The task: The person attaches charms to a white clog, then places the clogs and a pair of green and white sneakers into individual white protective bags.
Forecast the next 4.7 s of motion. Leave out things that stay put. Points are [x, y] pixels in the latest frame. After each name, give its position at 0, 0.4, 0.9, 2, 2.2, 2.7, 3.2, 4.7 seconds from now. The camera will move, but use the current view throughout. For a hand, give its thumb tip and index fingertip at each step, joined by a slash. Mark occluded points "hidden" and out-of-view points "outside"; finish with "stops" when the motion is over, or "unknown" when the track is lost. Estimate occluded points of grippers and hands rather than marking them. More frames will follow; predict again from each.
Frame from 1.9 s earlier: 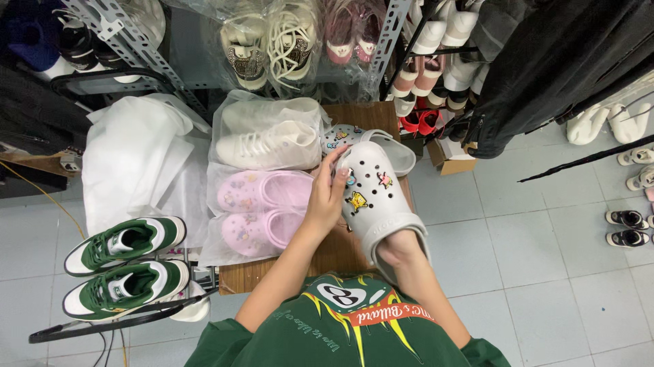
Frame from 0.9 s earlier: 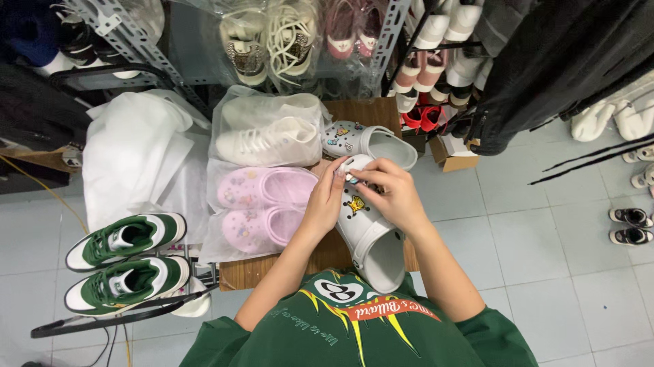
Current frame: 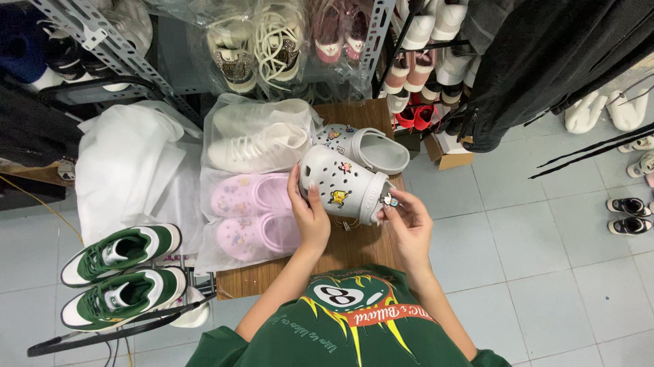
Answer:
white clog with charms: [344, 187] [344, 192] [345, 219] [342, 217] [336, 205] [323, 215] [321, 220] [305, 225]
blue and white charm: [389, 201] [389, 202] [369, 192] [385, 189] [399, 177] [378, 190] [379, 202] [375, 208]
left hand: [313, 186]/[297, 167] [309, 187]/[298, 166] [357, 186]/[346, 150] [344, 216]/[356, 207] [349, 216]/[355, 210] [355, 251]/[350, 243] [320, 258]/[320, 248] [333, 247]/[334, 231]
right hand: [388, 210]/[391, 194] [393, 208]/[393, 193] [377, 202]/[374, 193] [388, 191]/[386, 184] [399, 187]/[403, 180] [387, 198]/[391, 188] [389, 208]/[390, 201] [376, 211]/[392, 191]

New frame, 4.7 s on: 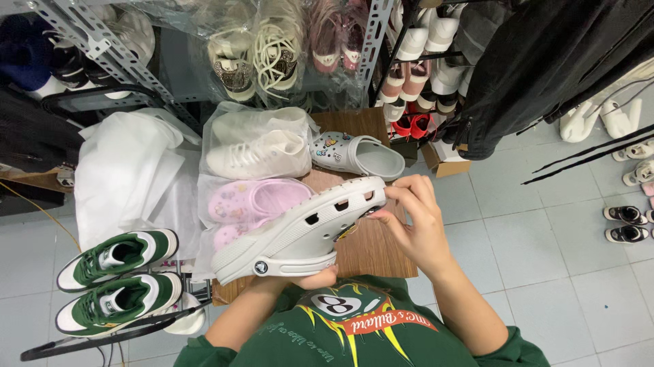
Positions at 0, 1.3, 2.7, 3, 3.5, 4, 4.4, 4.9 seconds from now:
white clog with charms: [304, 229] [323, 222] [320, 223] [316, 221] [308, 222] [302, 223] [305, 222] [316, 218]
blue and white charm: [372, 211] [386, 215] [375, 210] [376, 210] [373, 208] [378, 206] [380, 209] [387, 199]
left hand: [331, 251]/[333, 236] [349, 254]/[352, 235] [351, 255]/[351, 232] [348, 255]/[347, 231] [338, 253]/[337, 228] [335, 260]/[334, 236] [336, 260]/[335, 236] [341, 269]/[341, 243]
right hand: [373, 215]/[388, 194] [391, 220]/[401, 212] [384, 222]/[390, 210] [383, 215]/[400, 196] [377, 210]/[390, 193] [379, 208]/[391, 194] [383, 207]/[393, 196] [387, 196]/[406, 194]

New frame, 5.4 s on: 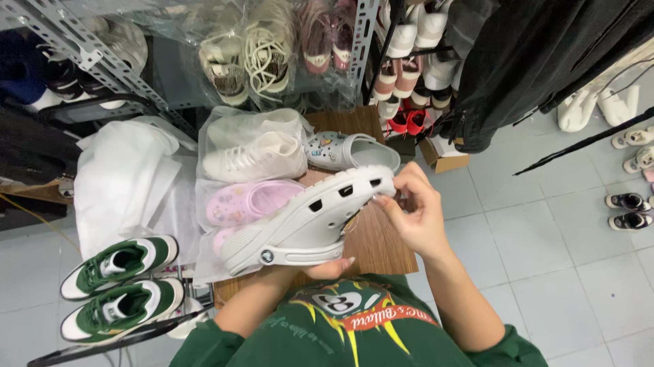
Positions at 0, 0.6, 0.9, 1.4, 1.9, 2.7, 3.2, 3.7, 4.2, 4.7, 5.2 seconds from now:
white clog with charms: [308, 219] [297, 224] [283, 226] [274, 220] [271, 212] [301, 214] [316, 211] [320, 212] stops
blue and white charm: [373, 199] [364, 206] [360, 205] [353, 210] [355, 202] [358, 189] [357, 173] [358, 175] [360, 176] [360, 184] [356, 187]
left hand: [349, 260]/[343, 199] [339, 264]/[331, 207] [328, 263]/[320, 214] [328, 257]/[332, 209] [319, 249]/[320, 221] [336, 238]/[339, 228] [304, 198]/[328, 184] [307, 197]/[331, 185] [307, 212]/[329, 195] [314, 235]/[334, 233] [308, 241]/[329, 235]
right hand: [374, 198]/[385, 194] [371, 202]/[387, 181] [368, 206]/[373, 190] [360, 210]/[361, 191] [359, 199]/[359, 186] [360, 201]/[369, 184] [370, 183]/[369, 170] [369, 180]/[368, 170] [373, 191]/[369, 172] [373, 193]/[369, 164] [365, 196]/[366, 168]

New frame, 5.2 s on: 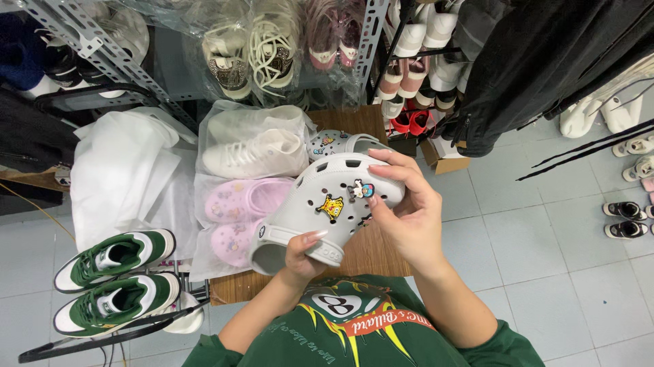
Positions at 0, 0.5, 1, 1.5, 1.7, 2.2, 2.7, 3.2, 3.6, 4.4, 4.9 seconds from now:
white clog with charms: [325, 209] [322, 215] [317, 222] [330, 211] [332, 209] [332, 211] [330, 210] [328, 212] [323, 218] [317, 218] [324, 215]
blue and white charm: [362, 190] [360, 193] [365, 200] [353, 179] [358, 181] [356, 185] [352, 185] [353, 186] [358, 189] [353, 197] [351, 187]
left hand: [308, 240]/[329, 235] [320, 262]/[336, 256] [331, 274]/[332, 272] [299, 236]/[325, 175] [300, 233]/[329, 174] [305, 239]/[328, 178] [300, 236]/[326, 174] [300, 241]/[324, 198] [323, 264]/[335, 261] [316, 262]/[330, 263] [294, 241]/[327, 224]
right hand: [369, 199]/[372, 172] [366, 199]/[371, 179] [371, 203]/[377, 183] [367, 196]/[367, 164] [369, 191]/[369, 164] [366, 194]/[368, 164] [363, 197]/[365, 165] [360, 194]/[362, 168] [364, 196]/[366, 174] [362, 203]/[382, 170] [374, 215]/[358, 190]

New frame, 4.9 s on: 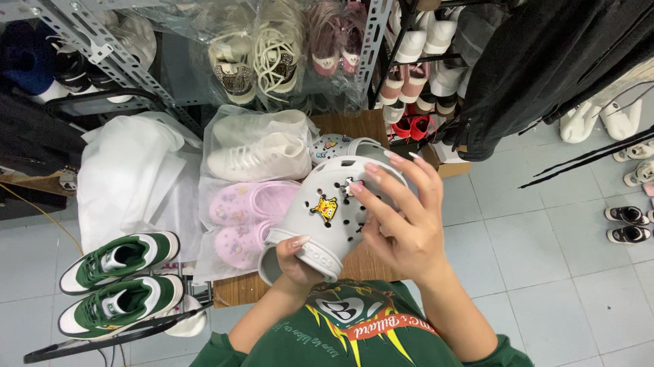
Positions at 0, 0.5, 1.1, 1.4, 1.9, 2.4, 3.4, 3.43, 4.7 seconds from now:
white clog with charms: [325, 216] [310, 227] [307, 227] [308, 225] [302, 222] [311, 208] [323, 195] [320, 192] [309, 190]
blue and white charm: [353, 187] [372, 202] [379, 210] [377, 206] [385, 209] [387, 195] [375, 161] [373, 158] [319, 152]
left hand: [296, 241]/[328, 225] [347, 267]/[342, 257] [350, 266]/[348, 217] [347, 270]/[345, 214] [341, 261]/[347, 208] [343, 257]/[342, 236] [343, 214]/[351, 216] [339, 210]/[349, 210] [286, 187]/[304, 172]
right hand: [375, 214]/[359, 189] [380, 217]/[385, 199] [386, 213]/[398, 187] [381, 212]/[389, 193] [388, 215]/[394, 194] [389, 201]/[397, 191] [374, 170]/[390, 169] [373, 169]/[389, 167] [398, 198]/[395, 193]

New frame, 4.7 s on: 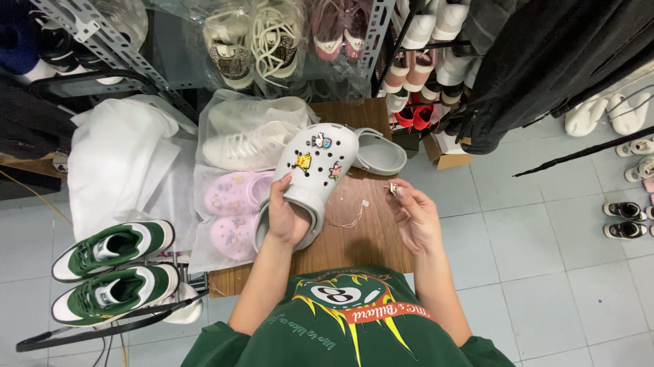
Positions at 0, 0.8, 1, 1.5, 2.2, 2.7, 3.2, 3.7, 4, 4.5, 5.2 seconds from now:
white clog with charms: [310, 181] [317, 190] [316, 190] [315, 191] [310, 197] [311, 191] [316, 193] [303, 192] [304, 188] [313, 173] [331, 184]
blue and white charm: [321, 142] [344, 156] [348, 157] [357, 164] [365, 185] [368, 183] [369, 187] [372, 189] [371, 183] [383, 173] [399, 166]
small white and black charm: [392, 189] [361, 179] [353, 179] [356, 180] [360, 197] [362, 194] [367, 203] [370, 201] [365, 194] [376, 184] [393, 182]
left hand: [285, 178]/[305, 162] [306, 204]/[327, 198] [312, 207]/[330, 205] [329, 224]/[337, 217] [341, 247]/[333, 229] [335, 243]/[330, 225] [337, 251]/[332, 230] [338, 238]/[334, 214] [339, 231]/[337, 204] [341, 218]/[340, 191] [368, 230]/[364, 214]
right hand: [401, 193]/[399, 187] [370, 187]/[374, 178] [363, 186]/[366, 174] [364, 187]/[371, 176] [367, 196]/[394, 162] [368, 192]/[387, 153] [376, 200]/[405, 171] [375, 203]/[383, 179] [372, 195]/[379, 175] [381, 184]/[388, 170] [407, 185]/[411, 183]

